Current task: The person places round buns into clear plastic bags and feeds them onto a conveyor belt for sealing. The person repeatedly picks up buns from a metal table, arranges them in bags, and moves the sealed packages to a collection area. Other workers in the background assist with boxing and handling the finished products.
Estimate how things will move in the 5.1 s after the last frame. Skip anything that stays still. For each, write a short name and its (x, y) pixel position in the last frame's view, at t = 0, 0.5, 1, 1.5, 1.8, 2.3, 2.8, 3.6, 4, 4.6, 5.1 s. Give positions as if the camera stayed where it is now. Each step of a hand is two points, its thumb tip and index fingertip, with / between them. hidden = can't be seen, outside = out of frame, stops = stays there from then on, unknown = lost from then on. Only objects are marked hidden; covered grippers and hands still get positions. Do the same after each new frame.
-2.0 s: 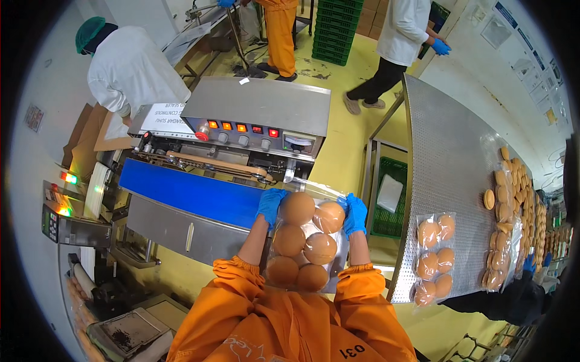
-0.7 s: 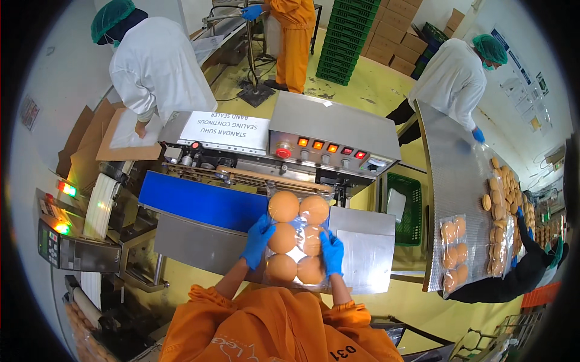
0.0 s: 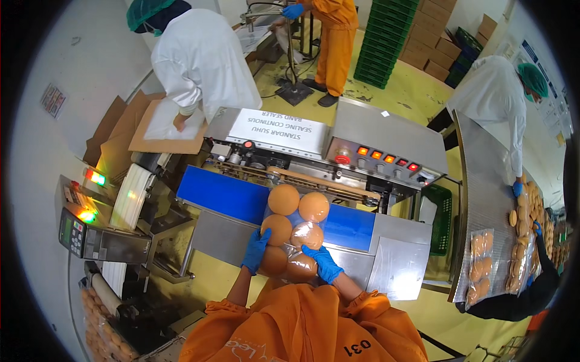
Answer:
clear bag of six buns: (294, 233) (275, 226) (253, 220) (235, 231) (243, 262) (156, 335) hidden outside outside hidden hidden
clear bag of six buns: (480, 267) (480, 267) (480, 267) (480, 267) (480, 267) (480, 267) (480, 267) (480, 267) (480, 267) (482, 267) (466, 270)
left hand: (269, 230)/(269, 230) (242, 222)/(246, 223) (218, 217)/(223, 217) (204, 237)/(209, 238) (219, 282)/(219, 275) outside outside outside (224, 343)/(226, 333) (425, 278)/(425, 271) (452, 243)/(453, 245)
right hand: (305, 248)/(304, 241) (277, 240)/(279, 233) (252, 232)/(254, 226) (239, 242)/(241, 240) (248, 268)/(247, 269) (155, 356)/(149, 347) unknown

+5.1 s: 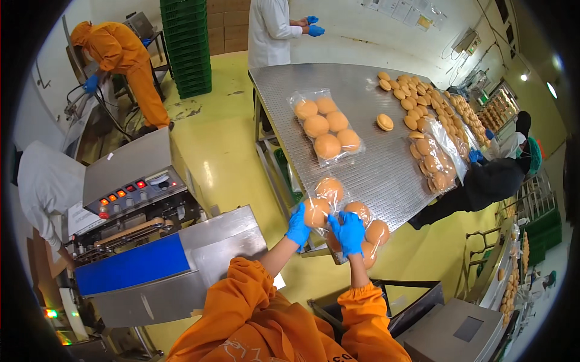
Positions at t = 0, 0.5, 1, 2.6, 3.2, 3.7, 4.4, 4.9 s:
clear bag of six buns: (344, 222) (275, 241) (242, 256) (230, 259) (196, 265) (170, 269) (138, 278) (122, 281)
left hand: (305, 205)/(313, 204) (240, 204)/(244, 207) (195, 215)/(202, 217) (191, 225)/(194, 225) (158, 236)/(161, 235) (153, 270)/(151, 264) (127, 284)/(131, 282) (113, 287)/(117, 286)
right hand: (334, 217)/(345, 211) (287, 195)/(290, 203) (240, 207)/(246, 207) (247, 198)/(246, 202) (208, 203)/(208, 210) (187, 262)/(193, 257) (147, 286)/(151, 281) (130, 289)/(135, 287)

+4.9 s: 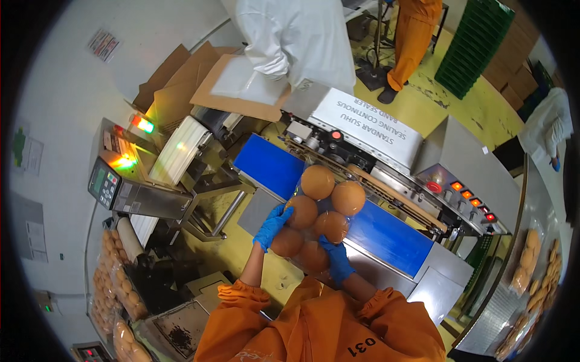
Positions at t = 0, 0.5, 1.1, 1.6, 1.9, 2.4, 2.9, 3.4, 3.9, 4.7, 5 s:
clear bag of six buns: (317, 220) (291, 202) (257, 240) (123, 361) outside (124, 358) outside outside outside stops
steel band sealer with blue conveyor belt: (367, 188) (367, 188) (367, 188) (367, 188) (367, 188) (367, 188) (367, 188) (367, 188) (367, 188) (365, 174) (350, 176)
left hand: (291, 209)/(290, 205) (266, 193)/(268, 193) (246, 248)/(246, 238) outside/(124, 357) outside (133, 361)/(120, 358) (299, 285)/(297, 273) (349, 308)/(345, 302) (359, 330)/(356, 325) (392, 322)/(393, 317) (372, 327)/(372, 321)
right hand: (323, 238)/(324, 234) (296, 219)/(296, 216) (274, 247)/(271, 250) (231, 275)/(232, 279) (230, 292)/(232, 295) (244, 279)/(244, 282) (442, 225)/(457, 216) (475, 200)/(491, 182) (467, 282)/(482, 275) (424, 298)/(418, 305) (392, 322)/(398, 310)

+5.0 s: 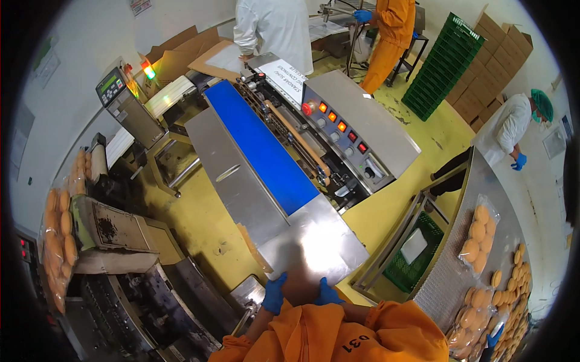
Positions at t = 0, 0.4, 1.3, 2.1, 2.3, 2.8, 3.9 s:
steel band sealer with blue conveyor belt: (290, 142) (275, 160) (259, 164) (262, 151) (262, 151) (262, 151) hidden
left hand: (286, 276)/(287, 272) (249, 284)/(248, 283) (338, 201)/(339, 183) (422, 202)/(415, 195) (425, 176)/(420, 175) (442, 126)/(437, 128) (441, 74)/(437, 72)
right hand: (315, 292)/(323, 281) (304, 312)/(295, 303) (409, 254)/(409, 256) (393, 193)/(389, 193) (397, 191)/(396, 194) (425, 181)/(423, 185) (462, 140)/(460, 143)

